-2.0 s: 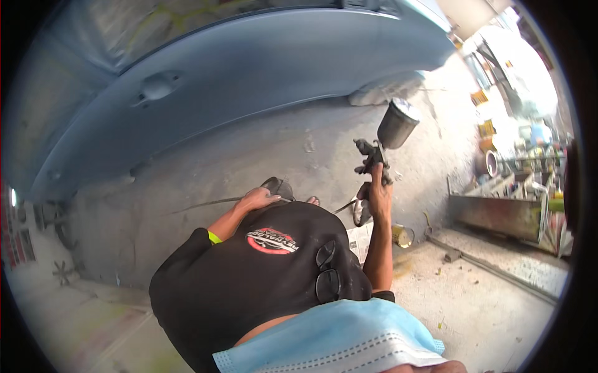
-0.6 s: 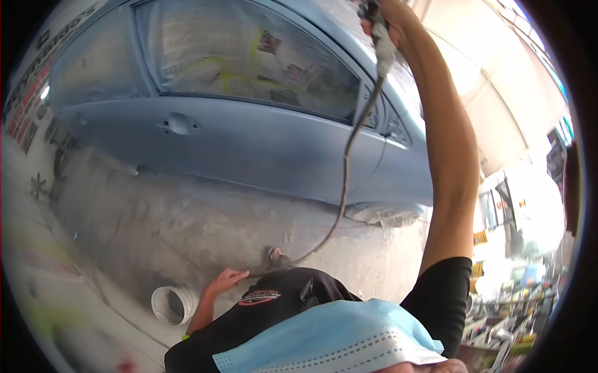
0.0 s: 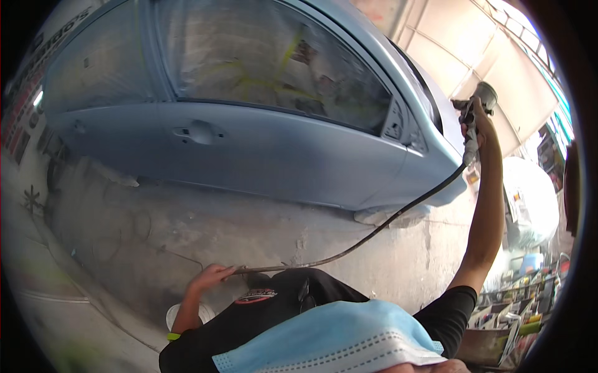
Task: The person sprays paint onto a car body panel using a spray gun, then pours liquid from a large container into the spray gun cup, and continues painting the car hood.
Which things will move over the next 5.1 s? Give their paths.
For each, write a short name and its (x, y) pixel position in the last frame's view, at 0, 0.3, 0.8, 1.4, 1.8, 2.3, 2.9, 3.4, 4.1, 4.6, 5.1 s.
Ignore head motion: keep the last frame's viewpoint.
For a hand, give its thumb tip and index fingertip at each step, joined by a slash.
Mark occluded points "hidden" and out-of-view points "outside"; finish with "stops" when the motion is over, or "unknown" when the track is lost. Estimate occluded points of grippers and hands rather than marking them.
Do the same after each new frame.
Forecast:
metal spray gun with cup: (475, 112) outside outside outside outside (66, 28) outside outside (391, 271) (474, 264) (502, 190)
dark air hose: (374, 233) (297, 191) (195, 151) (119, 114) (72, 117) (56, 122) (81, 118) (152, 154) (247, 284) (328, 314) (410, 262)
round metal spray cup lid: (489, 92) hidden hidden hidden hidden hidden hidden outside (444, 250) (513, 232) (516, 168)
left hand: (234, 269)/(225, 280) (191, 267)/(185, 279) (143, 258)/(142, 271) (105, 227)/(109, 240) (83, 221)/(87, 231) (76, 211)/(78, 222) (93, 193)/(90, 201) (127, 191)/(121, 200) (189, 220)/(181, 221) (260, 255)/(246, 254) (324, 247)/(311, 253)
right hand: (475, 93)/(464, 108) outside outside outside unknown

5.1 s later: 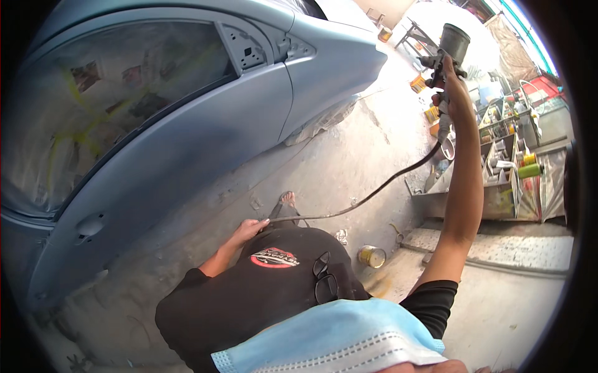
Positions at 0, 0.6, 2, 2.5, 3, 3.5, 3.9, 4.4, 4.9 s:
metal spray gun with cup: (446, 63) (405, 22) (413, 71) (430, 92) (421, 157) (460, 133) (475, 116) (455, 96) (442, 76)
dark air hose: (364, 200) (376, 137) (391, 137) (410, 149) (391, 179) (433, 153) (448, 144) (440, 98) (441, 88)
round metal spray cup lid: (457, 32) hidden (423, 49) (442, 75) (430, 134) (472, 116) (486, 107) (467, 90) (450, 75)
left hand: (268, 221)/(262, 234) (290, 196)/(282, 212) (322, 185)/(316, 199) (339, 193)/(330, 209) (339, 201)/(326, 210) (410, 145)/(401, 152) (422, 132)/(415, 128) (452, 94)/(446, 99) (444, 77)/(439, 79)
right hand: (446, 55)/(433, 67) (412, 19)/(404, 33) (413, 78)/(407, 87) (426, 92)/(421, 99) (419, 164)/(414, 169) (459, 140)/(455, 143) (467, 119)/(465, 119) (450, 97)/(449, 96) (449, 87)/(450, 85)

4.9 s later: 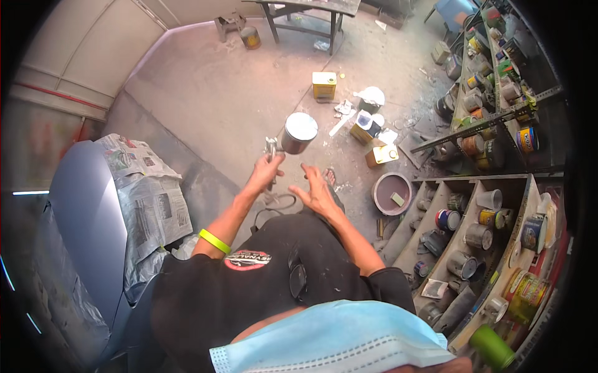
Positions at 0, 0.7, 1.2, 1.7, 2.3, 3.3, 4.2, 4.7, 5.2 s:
metal spray gun with cup: (282, 147) (301, 134) (302, 118) (305, 100) (322, 114) (313, 119) (310, 116) (315, 114) (318, 116)
dark air hose: (273, 207) (277, 159) (278, 139) (290, 131) (298, 136) (298, 137) (297, 137) stops
round metal spray cup lid: (301, 127) (320, 119) (328, 93) (322, 79) stops
white paint-stained strainer: (364, 119) (364, 119) (364, 119) (364, 119) (367, 122) (328, 115) (322, 111) (330, 112) (336, 115)
cut-open rectangular paint tin: (365, 129) (365, 129) (365, 129) (365, 129) (365, 129) (365, 129) (358, 125) (364, 122) (362, 114)
left hand: (283, 156)/(281, 160) (295, 136)/(289, 136) (297, 120)/(293, 121) (302, 105)/(301, 108) (318, 118)/(315, 120) (317, 121)/(317, 120) (312, 119)/(311, 120) (313, 119)/(312, 120) (316, 121)/(314, 122)
right hand: (294, 188)/(306, 164) (315, 133)/(326, 115) (321, 100)/(333, 89) (323, 86)/(329, 76) (366, 134)/(367, 126) (354, 140)/(360, 136) (355, 136)/(364, 132) (366, 134)/(370, 129) (381, 116)/(383, 111)

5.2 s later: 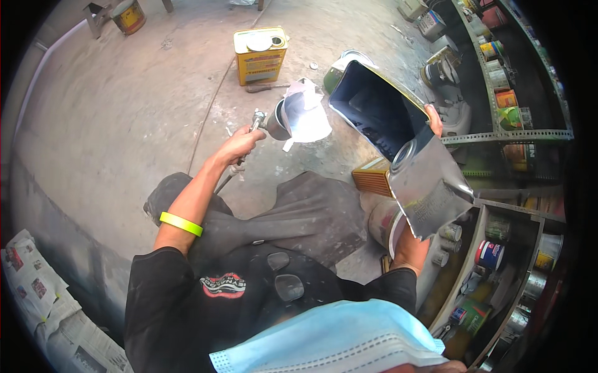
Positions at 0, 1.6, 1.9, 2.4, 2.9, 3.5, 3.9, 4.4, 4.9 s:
metal spray gun with cup: (266, 123) (279, 126) stops
dark air hose: (222, 184) (228, 181) (228, 180) (228, 181) (229, 178) stops
white paint-stained strainer: (305, 114) (314, 117) (313, 116) (313, 116) (317, 116) stops
cut-open rectangular paint tin: (381, 114) (382, 111) (384, 110) (386, 110) (386, 108) stops
right hand: (421, 118)/(431, 108) (408, 128)/(423, 101) (410, 128)/(425, 102) (411, 129)/(426, 102) (419, 124)/(427, 101) (429, 119)/(434, 103) stops

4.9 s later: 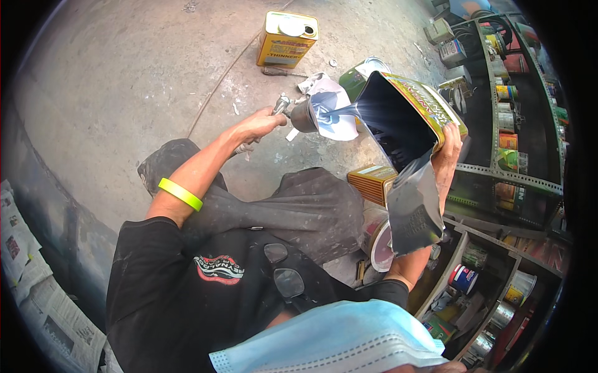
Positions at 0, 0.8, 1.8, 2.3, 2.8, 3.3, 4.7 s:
metal spray gun with cup: (292, 112) (292, 112) (286, 104) (268, 111) (275, 107) (294, 110) (290, 108)
white paint-stained strainer: (333, 112) (332, 111) (320, 95) (301, 98) (311, 103) (363, 102) (372, 122)
cut-open rectangular paint tin: (406, 120) (412, 120) (383, 135) (377, 133) (383, 136) stops
right hand: (436, 143)/(448, 128) (430, 147)/(448, 128) (368, 142)/(389, 130) (361, 149)/(369, 143) (357, 144)/(347, 145) (374, 107)/(368, 109) (379, 131)/(377, 137)

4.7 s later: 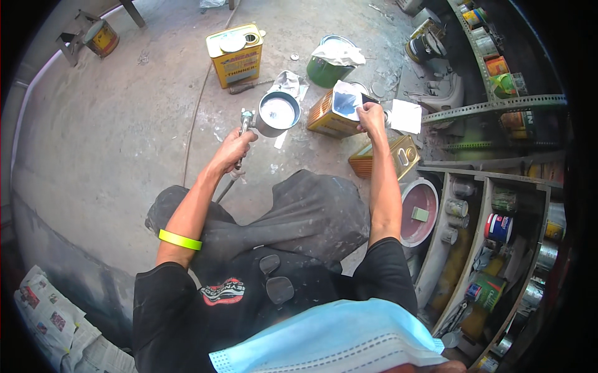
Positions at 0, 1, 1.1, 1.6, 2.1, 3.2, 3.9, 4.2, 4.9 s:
metal spray gun with cup: (260, 119) (261, 121) (259, 121) (249, 118) (244, 110) (239, 119) (186, 107) (65, 162) hidden
dark air hose: (226, 190) (225, 192) (224, 192) (223, 193) (222, 190) hidden (215, 203) (231, 300) hidden
round metal spray cup lid: (233, 43) (233, 43) (233, 43) (221, 44) (237, 25) (250, 99) (189, 76) hidden hidden
left hand: (255, 136)/(253, 137) (255, 136)/(253, 137) (254, 136)/(252, 138) (245, 134)/(247, 138) (240, 126)/(241, 132) (240, 131)/(235, 135) (193, 128)/(197, 132) (55, 246)/(92, 225) unknown
right hand: (359, 107)/(360, 113) (368, 88)/(379, 90) (361, 74)/(371, 75) (228, 53)/(232, 31) (239, 39)/(244, 15) (263, 116)/(256, 81) (252, 100)/(253, 54) (189, 282)/(136, 241) unknown

